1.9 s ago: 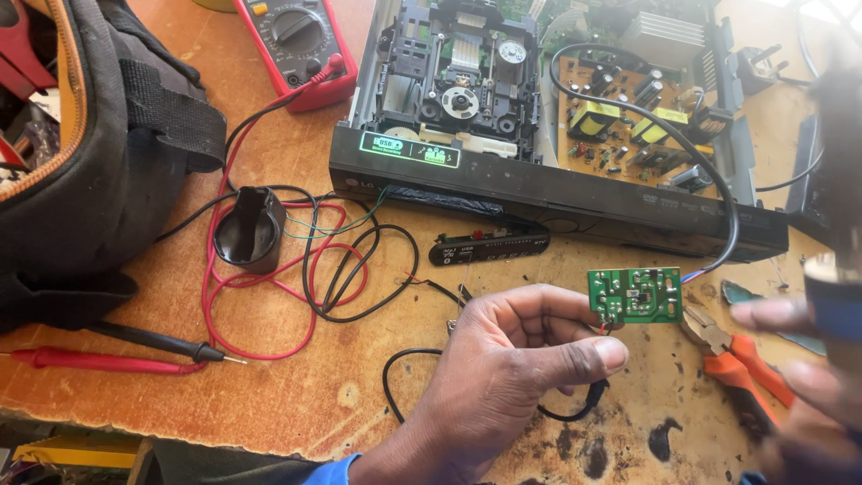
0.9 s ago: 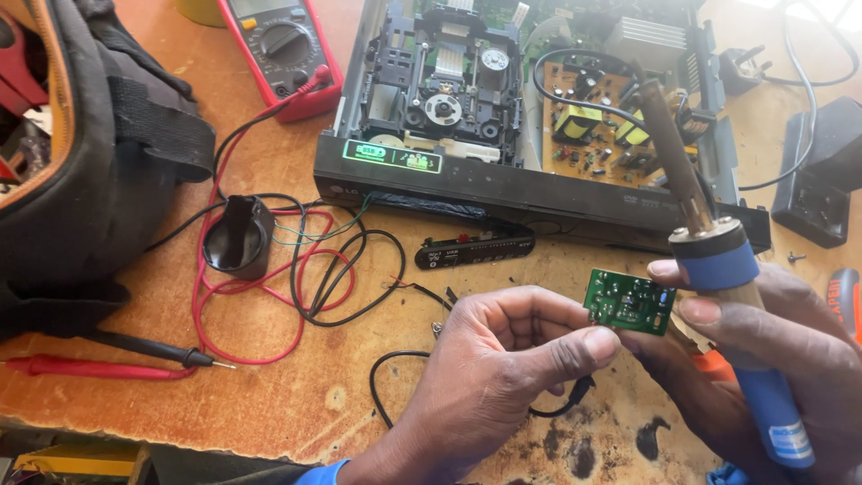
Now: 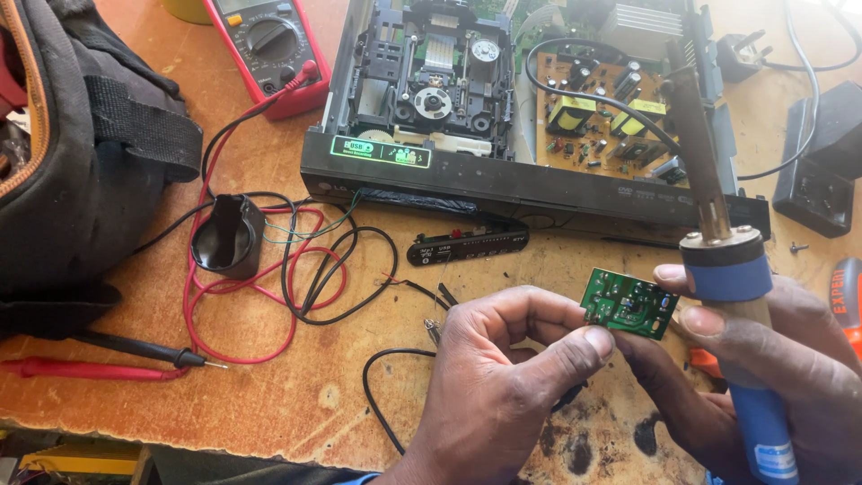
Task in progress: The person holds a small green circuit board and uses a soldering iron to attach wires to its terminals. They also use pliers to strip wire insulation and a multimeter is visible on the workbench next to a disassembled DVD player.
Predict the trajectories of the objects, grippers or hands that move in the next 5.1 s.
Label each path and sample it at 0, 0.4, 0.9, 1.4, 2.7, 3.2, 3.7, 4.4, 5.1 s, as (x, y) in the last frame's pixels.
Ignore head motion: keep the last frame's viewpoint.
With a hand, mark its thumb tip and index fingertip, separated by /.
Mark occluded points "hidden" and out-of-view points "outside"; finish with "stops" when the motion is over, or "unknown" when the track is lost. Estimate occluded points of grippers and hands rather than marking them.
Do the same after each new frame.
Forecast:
small green circuit board: (629, 303) (631, 303) (642, 301) (647, 305) (631, 311) (621, 304) (632, 312) (628, 310) (640, 324)
blue-handled soldering iron: (727, 269) (737, 275) (761, 280) (774, 296) (769, 328) hidden hidden (721, 451) (782, 350)
thin black cable with red and black leads: (373, 361) (371, 360) (373, 360) (372, 358) (373, 357) (371, 363) (376, 369) (372, 366) (379, 377)
left hand: (609, 337)/(600, 333) (605, 327)/(602, 325) (610, 318)/(611, 316) (609, 309)/(615, 315) (596, 306)/(604, 317) (590, 300)/(598, 312) (601, 310)/(606, 318) (597, 308)/(605, 317) (612, 323)/(614, 334)
right hand: (625, 346)/(688, 293) (624, 335)/(695, 289) (612, 334)/(724, 317) (609, 339)/(724, 332) (655, 404)/(716, 363) unknown

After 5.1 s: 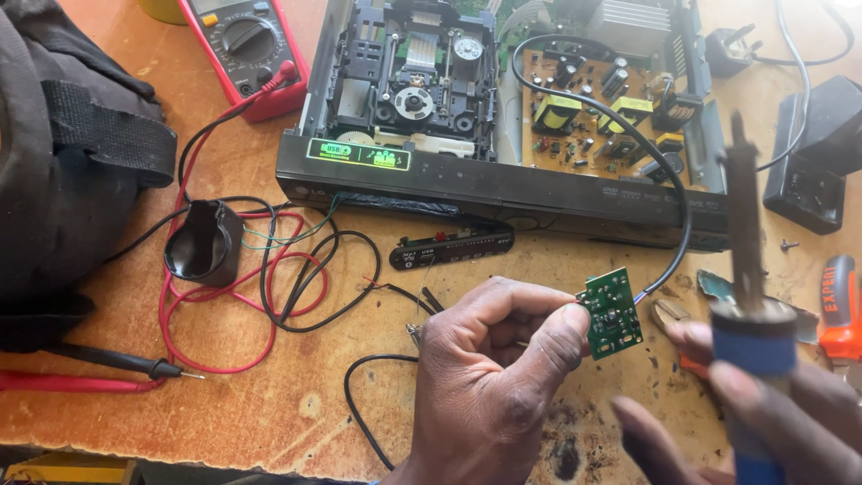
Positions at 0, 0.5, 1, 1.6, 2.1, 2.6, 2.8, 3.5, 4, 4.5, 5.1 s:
small green circuit board: (612, 313) (614, 312) (624, 305) (639, 309) (651, 320) (648, 326) (645, 330) (646, 301) (640, 313) (675, 334) (692, 321)
blue-handled soldering iron: (753, 337) (714, 273) (726, 269) (748, 267) (767, 273) (763, 277) (756, 279) outside outside outside outside
thin black cable with red and black leads: (354, 369) (359, 364) (364, 360) (375, 359) (386, 360) (387, 365) (388, 369) (384, 369) (388, 371) (408, 371) (413, 354)
left hand: (584, 312)/(586, 323) (584, 313)/(589, 319) (592, 313)/(594, 319) (599, 327)/(600, 320) (599, 328)/(591, 351) (596, 334)/(592, 345) (605, 345)/(597, 358) (605, 324)/(598, 323) (608, 356)/(601, 351) (651, 370)/(636, 378) (669, 351)/(665, 362)
right hand: (625, 410)/(735, 364) (578, 358)/(707, 301) (594, 353)/(713, 301) (616, 345)/(735, 301) (644, 378)/(731, 293) (642, 375)/(731, 310) (638, 375)/(721, 311) outside outside outside (712, 373)/(733, 290)

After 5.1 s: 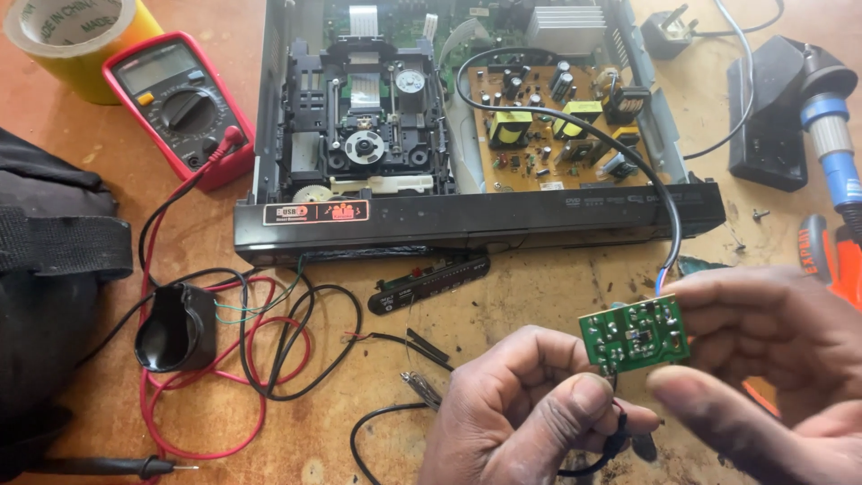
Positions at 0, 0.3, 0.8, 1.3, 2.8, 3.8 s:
small green circuit board: (634, 335) (633, 336) (633, 343) (624, 345) (591, 329) (578, 327)
thin black cable with red and black leads: (361, 422) (360, 422) (353, 418) (346, 409) (351, 415) (342, 424)
left hand: (607, 379)/(610, 385) (602, 381)/(610, 392) (594, 385)/(599, 400) (580, 387)/(597, 404) (541, 348)/(551, 374) (546, 359)/(545, 378)
right hand: (666, 380)/(674, 292) (632, 382)/(631, 301) (630, 388)/(624, 300) (637, 397)/(623, 293) (601, 366)/(611, 306) outside/(797, 126)

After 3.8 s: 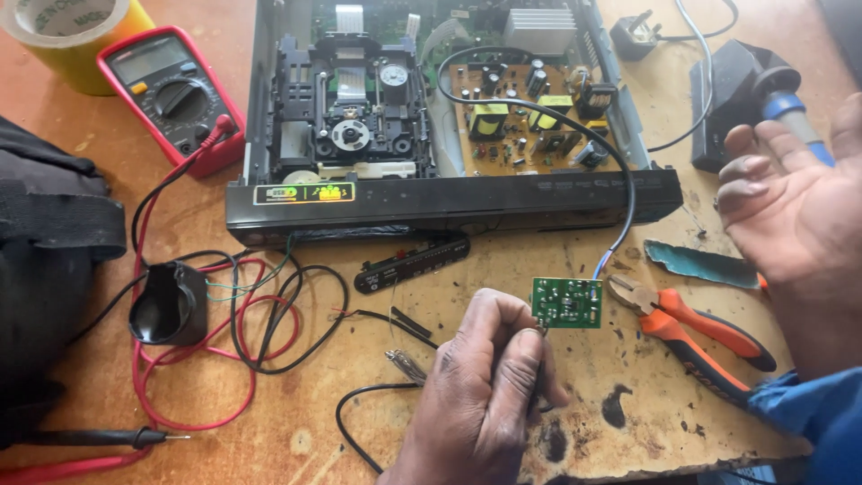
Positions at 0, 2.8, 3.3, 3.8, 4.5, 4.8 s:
small green circuit board: (567, 303) (549, 276) (543, 277) (542, 278) (558, 296) (566, 297)
blue-handled soldering iron: (784, 110) hidden hidden (732, 387) (586, 259) (595, 249)
thin black cable with red and black leads: (346, 399) (337, 384) (335, 386) (334, 389) (340, 395) (340, 393)
left hand: (538, 333)/(538, 351) (520, 307)/(522, 320) (516, 307)/(520, 323) (514, 312)/(519, 316) (535, 328)/(540, 329) (533, 327)/(535, 329)

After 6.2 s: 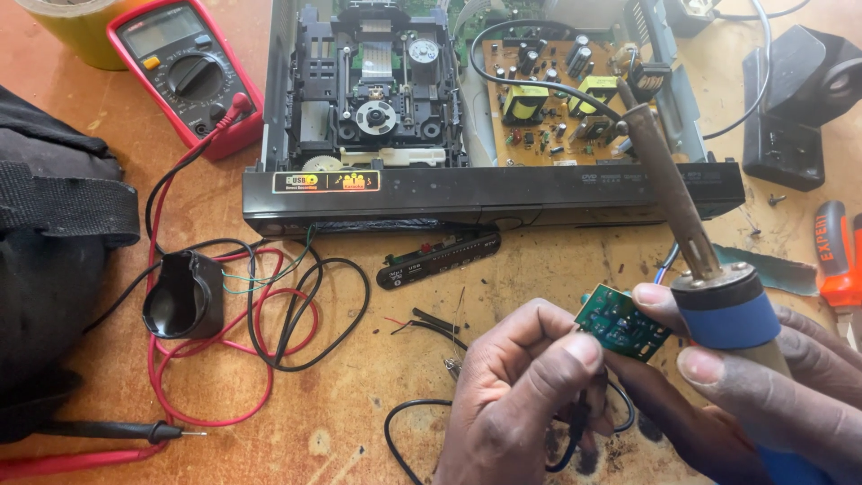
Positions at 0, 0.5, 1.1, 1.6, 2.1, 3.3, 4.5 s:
small green circuit board: (622, 322) (620, 310) (606, 278) (596, 268) (585, 267) (643, 224) (628, 241)
blue-handled soldering iron: (726, 310) (712, 262) (699, 188) (691, 198) (676, 197) outside hidden
thin black cable with red and black leads: (395, 411) (406, 408) (422, 383) (411, 375) (404, 378) (620, 373) (628, 329)
left hand: (593, 345)/(588, 366) (616, 356)/(585, 373) (593, 316)/(588, 326) (591, 312)/(584, 325) (581, 311)/(578, 321) (625, 273)/(609, 284) (628, 277)/(553, 239)
right hand: (712, 429)/(684, 336) (634, 367)/(693, 288) (626, 322)/(698, 251) (606, 323)/(681, 257) (602, 305)/(667, 257) (734, 210)/(658, 185) (658, 258)/(647, 218)

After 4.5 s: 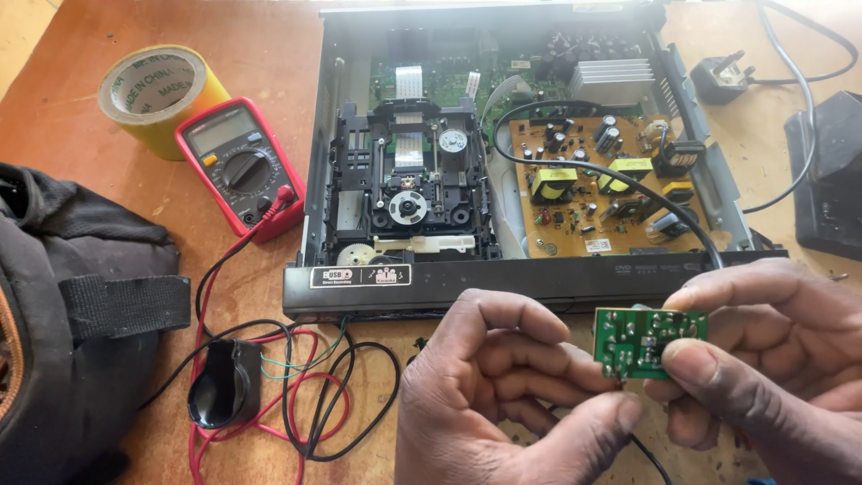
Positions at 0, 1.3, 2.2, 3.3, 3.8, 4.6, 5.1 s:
small green circuit board: (651, 344) (652, 398) (596, 329) (604, 343) (590, 347) (574, 338) (567, 338)
thin black cable with red and black leads: (649, 458) (618, 438) (617, 439) (592, 436) (588, 454) (572, 442) (559, 441)
left hand: (648, 397)/(567, 344) (603, 461)/(611, 356) (573, 333)/(541, 365) (574, 347)/(557, 370) (565, 343)/(544, 363) (554, 345)/(531, 368) (544, 347)/(528, 369)
right hand: (686, 357)/(674, 309) (700, 387)/(652, 347) (644, 384)/(646, 338) (601, 407)/(607, 355) (590, 409)/(585, 347) (583, 381)/(579, 356) (590, 363)/(570, 353)

